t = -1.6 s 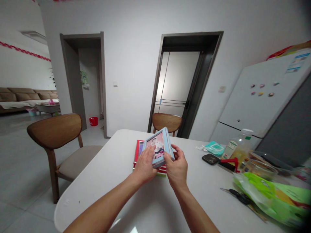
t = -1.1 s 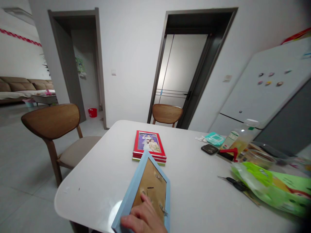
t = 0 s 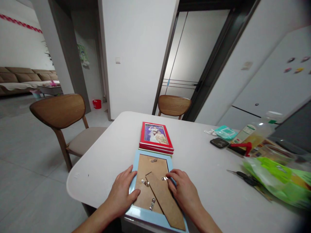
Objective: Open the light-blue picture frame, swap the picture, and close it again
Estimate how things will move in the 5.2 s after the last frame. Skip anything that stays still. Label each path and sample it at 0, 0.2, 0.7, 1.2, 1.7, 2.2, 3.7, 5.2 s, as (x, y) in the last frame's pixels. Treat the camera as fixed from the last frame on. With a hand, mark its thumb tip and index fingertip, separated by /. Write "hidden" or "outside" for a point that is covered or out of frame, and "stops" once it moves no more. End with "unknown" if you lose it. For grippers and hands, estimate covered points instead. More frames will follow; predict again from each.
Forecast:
light-blue picture frame: (155, 188) (154, 188) (152, 186) (153, 187) (155, 188) (156, 189) (172, 193) (165, 182)
brown backing board with stand: (155, 187) (154, 185) (154, 185) (154, 185) (154, 185) (156, 187) (110, 172) (110, 172)
portrait photo with cream paper insert: hidden hidden hidden hidden hidden hidden (169, 193) (158, 187)
left hand: (136, 190)/(137, 172) (136, 190)/(137, 173) (135, 190)/(137, 173) (135, 191)/(137, 173) (137, 193)/(138, 172) (134, 189)/(137, 173) (158, 205)/(157, 178) (151, 178)/(150, 174)
right hand: (171, 179)/(166, 177) (158, 184)/(154, 178) (155, 208)/(150, 206) (151, 205)/(149, 204) (147, 204)/(146, 209) (157, 200)/(155, 180) (186, 180)/(185, 168) (174, 175)/(167, 170)

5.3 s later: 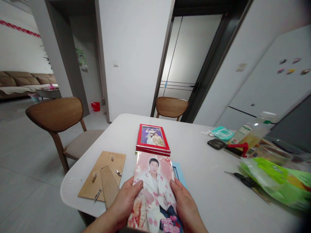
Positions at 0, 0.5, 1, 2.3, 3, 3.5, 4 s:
brown backing board with stand: (104, 176) (104, 176) (104, 176) (104, 176) (104, 177) (136, 184) (161, 188)
portrait photo with cream paper insert: (153, 192) (158, 193) (178, 194) (163, 193) (161, 194) (161, 194) hidden
right hand: (170, 178)/(163, 174) (180, 183)/(172, 185) (186, 180)/(176, 175) (167, 176)/(173, 165) (105, 211)/(109, 185) (157, 216)/(148, 194) unknown

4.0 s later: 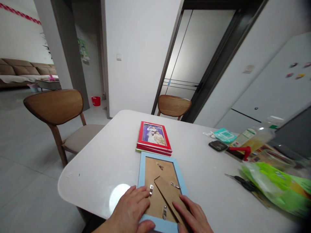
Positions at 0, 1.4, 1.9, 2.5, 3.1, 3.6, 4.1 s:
light-blue picture frame: (161, 189) (163, 183) (165, 184) (162, 188) (160, 188) (162, 188) (162, 193)
left hand: (153, 228)/(152, 208) (148, 226)/(148, 217) (148, 225)/(147, 217) (146, 225)/(148, 217) (144, 226)/(145, 219) (143, 224)/(145, 218) (147, 217)/(146, 192)

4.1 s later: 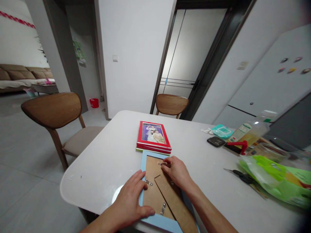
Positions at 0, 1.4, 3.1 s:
light-blue picture frame: (163, 190) (160, 186) (225, 191)
left hand: (150, 215)/(148, 191) (152, 222)/(148, 208) outside/(204, 190)
right hand: (164, 164)/(162, 164) (159, 154)/(159, 158) unknown

